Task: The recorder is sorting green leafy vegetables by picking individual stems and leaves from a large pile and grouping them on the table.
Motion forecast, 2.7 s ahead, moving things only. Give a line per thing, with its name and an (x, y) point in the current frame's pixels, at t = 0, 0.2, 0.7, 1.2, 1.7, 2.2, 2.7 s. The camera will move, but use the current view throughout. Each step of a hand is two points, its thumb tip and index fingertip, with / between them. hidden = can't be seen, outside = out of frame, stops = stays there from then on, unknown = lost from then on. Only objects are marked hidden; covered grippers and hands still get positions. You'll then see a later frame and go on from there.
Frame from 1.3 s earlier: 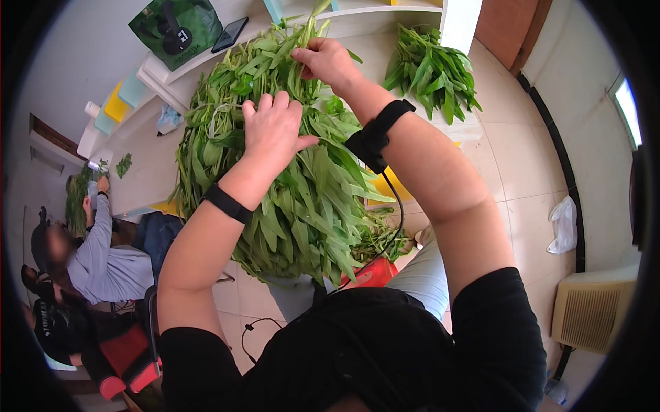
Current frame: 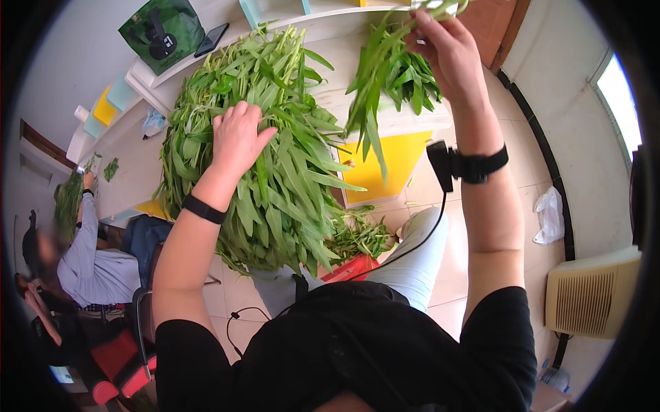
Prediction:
water spinach stalk with leaves: (397, 36) (401, 84) (408, 136) (407, 139) (394, 143) (361, 160) (356, 158)
loose green leaf: hidden hidden (247, 84) (285, 173) (234, 178) hidden hidden
left hand: (271, 131)/(259, 122) (276, 114)/(266, 96) (250, 71)/(248, 74) (297, 128)/(301, 122) (318, 178)/(340, 160) (365, 111)/(358, 99) (358, 109)/(349, 103)
right hand: (423, 16)/(412, 17) (413, 75)/(406, 71) (416, 131)/(411, 125) (409, 138)/(406, 128) (392, 149)/(384, 141) (357, 173)/(355, 166) (355, 151)/(360, 141)

